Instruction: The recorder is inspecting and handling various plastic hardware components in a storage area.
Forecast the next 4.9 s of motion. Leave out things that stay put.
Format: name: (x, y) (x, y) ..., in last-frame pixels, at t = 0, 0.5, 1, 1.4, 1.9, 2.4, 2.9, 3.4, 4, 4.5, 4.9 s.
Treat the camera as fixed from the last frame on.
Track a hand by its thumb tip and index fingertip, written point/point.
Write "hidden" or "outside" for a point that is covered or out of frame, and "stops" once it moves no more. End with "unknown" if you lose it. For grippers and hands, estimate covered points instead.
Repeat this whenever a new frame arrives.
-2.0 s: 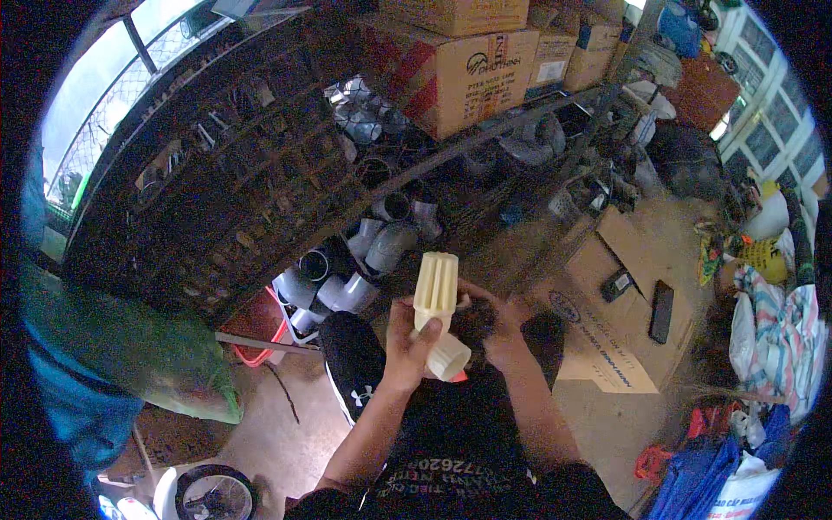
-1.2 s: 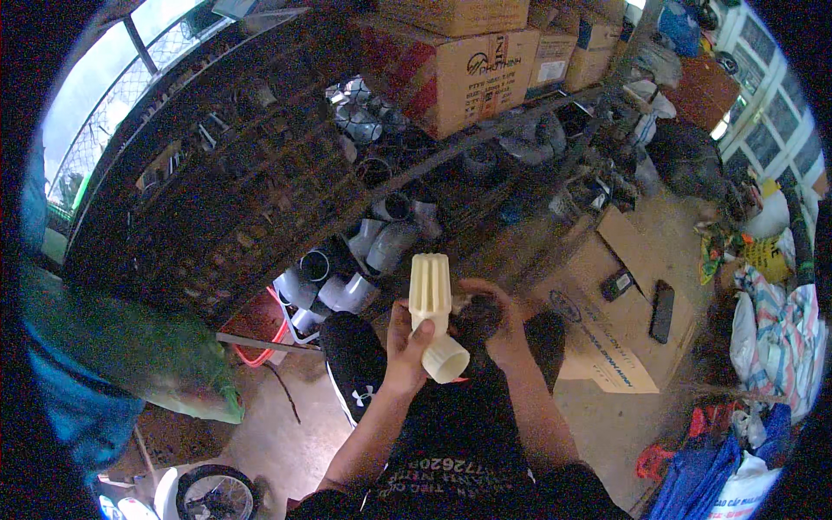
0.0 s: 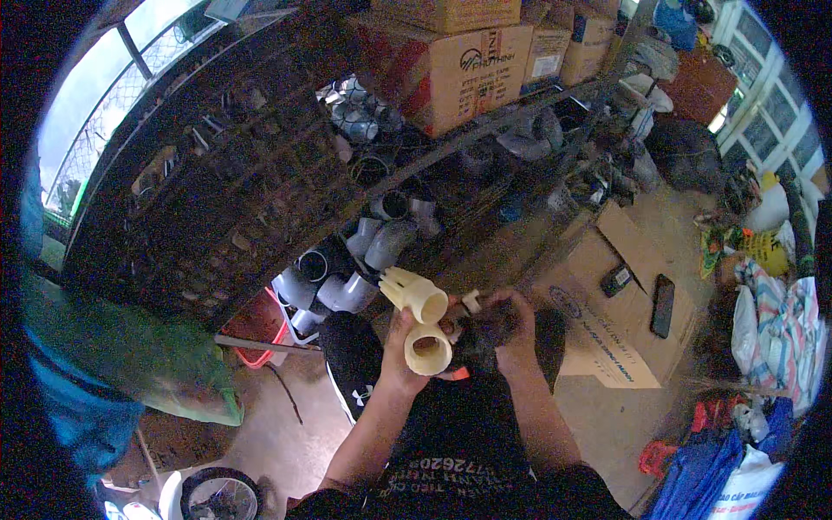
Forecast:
cream slotted plastic strainer: (413, 294) (429, 307) (435, 311) (430, 308) (438, 320) (437, 321) (433, 315) (437, 313) (432, 316) (431, 324) (433, 323)
cream plastic tubular valve body: (428, 350) (434, 359) (434, 371) (432, 355) (450, 373) (442, 370) (429, 361) (445, 362) (430, 361) (425, 371) (430, 370)
small cream valve plunger: (471, 302) (450, 315) (450, 328) (438, 312) (438, 314) (438, 316) (438, 318) (439, 321) (440, 323) (439, 340) (444, 337)
dark cleaning rag: (487, 331) (474, 345) (469, 354) (517, 335) (483, 330) (480, 342) (506, 334) (475, 338) (517, 328) (488, 363) (479, 362)
left hand: (398, 309)/(429, 294) (413, 320)/(445, 304) (418, 327)/(446, 311) (410, 319)/(440, 310) (439, 341)/(452, 321) (420, 318)/(451, 312) (402, 314)/(443, 311) (417, 314)/(455, 308) (399, 313)/(437, 306) (395, 316)/(431, 306) (402, 319)/(436, 308)
right hand: (478, 314)/(482, 301) (450, 360)/(463, 319) (464, 367)/(455, 330) (518, 319)/(545, 294) (476, 337)/(463, 299) (459, 344)/(459, 319) (490, 331)/(498, 298) (468, 345)/(473, 317) (499, 324)/(513, 299) (480, 367)/(471, 332) (467, 372)/(468, 331)

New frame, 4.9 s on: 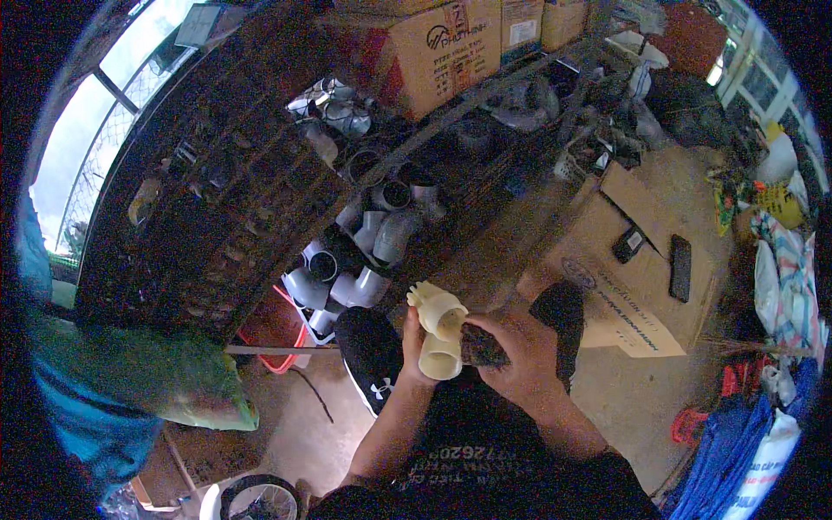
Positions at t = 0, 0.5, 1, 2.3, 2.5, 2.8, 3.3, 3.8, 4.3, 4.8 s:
dark cleaning rag: (482, 346) (495, 327) (466, 340) (480, 339) (481, 343) (483, 345) (473, 335) (480, 343) (471, 351) (473, 354)
left hand: (405, 309)/(439, 294) (406, 312)/(427, 292) (440, 323)/(413, 296) (392, 301)/(430, 291) (387, 301)/(423, 293) (395, 302)/(432, 295) (402, 304)/(438, 298) (410, 310)/(436, 297) (407, 316)/(434, 300) (397, 309)/(431, 298)
right hand: (473, 357)/(466, 314) (477, 329)/(475, 297) (473, 313)/(456, 303) (464, 343)/(468, 315) (463, 350)/(465, 321) (462, 347)/(477, 332) (457, 337)/(472, 318) (465, 347)/(466, 316) (465, 359)/(460, 321) (472, 365)/(455, 322)

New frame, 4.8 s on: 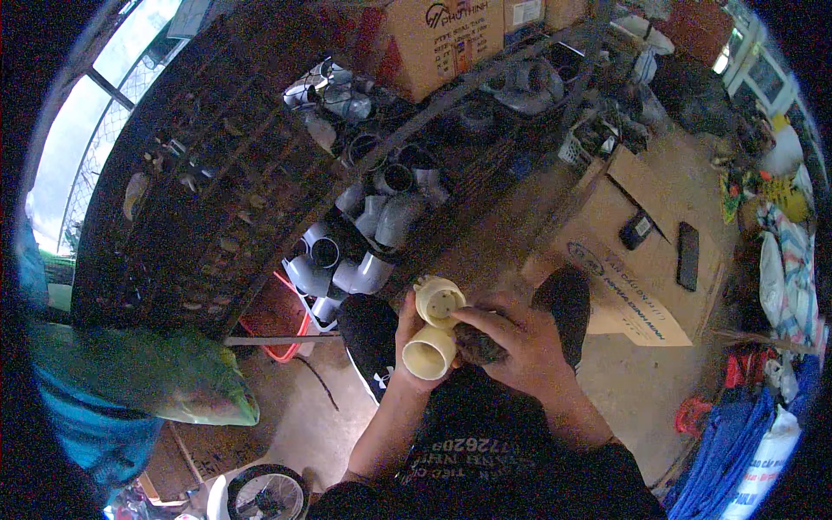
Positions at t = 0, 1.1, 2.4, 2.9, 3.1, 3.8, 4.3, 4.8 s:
cream slotted plastic strainer: (439, 299) (424, 302) (426, 304) (426, 307) (427, 309) (416, 291) (410, 294) (421, 300)
small cream valve plunger: (443, 305) (426, 307) hidden hidden hidden (429, 293) hidden hidden
dark cleaning rag: (478, 344) (530, 288) (484, 312) (491, 307) (477, 325) (492, 300) (449, 302) (468, 307)
left hand: (399, 297)/(434, 285) (410, 308)/(436, 293) (413, 309)/(427, 290) (428, 327)/(413, 290) (411, 317)/(422, 292) (386, 294)/(423, 283) (392, 298)/(423, 282) (424, 311)/(422, 290)
right hand: (478, 356)/(460, 310) (558, 257)/(538, 241) (457, 320)/(452, 290) (462, 317)/(474, 287) (454, 329)/(461, 283) (487, 286)/(488, 251) (447, 326)/(443, 259) (468, 315)/(462, 280)

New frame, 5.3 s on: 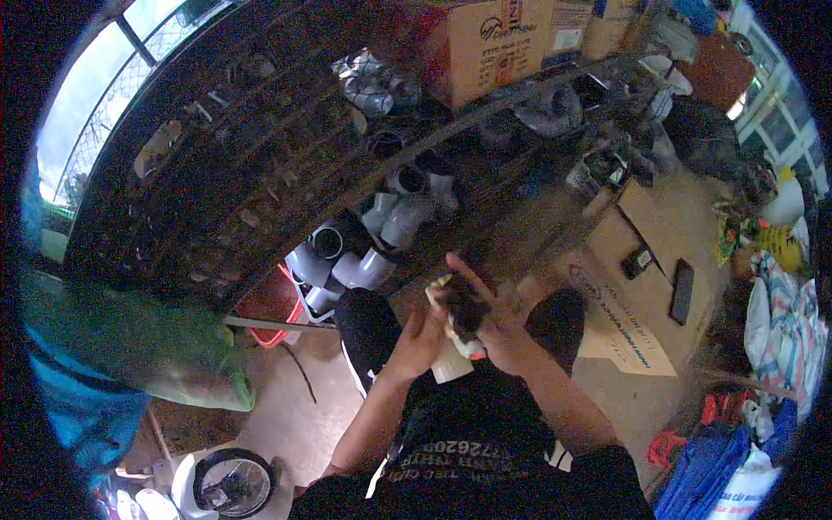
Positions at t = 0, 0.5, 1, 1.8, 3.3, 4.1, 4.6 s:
cream slotted plastic strainer: (446, 309) (473, 317) (466, 315) (470, 330) (496, 302) (473, 301) (464, 333)
cream plastic tubular valve body: (450, 363) (454, 369) (451, 359) (450, 362) (435, 324) (432, 308) (425, 301)
dark cleaning rag: (464, 304) (488, 297) (484, 315) (475, 304) (507, 319) (489, 321) (458, 359)
left hand: (443, 308)/(448, 297) (463, 324)/(460, 315) (464, 332)/(445, 314) (455, 349)/(460, 319) (422, 308)/(434, 302) (439, 320)/(404, 283) (442, 325)/(402, 268)
right hand: (464, 320)/(455, 281) (491, 284)/(479, 282) (499, 289)/(473, 287) (500, 287)/(481, 282) (535, 280)/(508, 275) (498, 296)/(497, 283) (482, 309)/(446, 308)

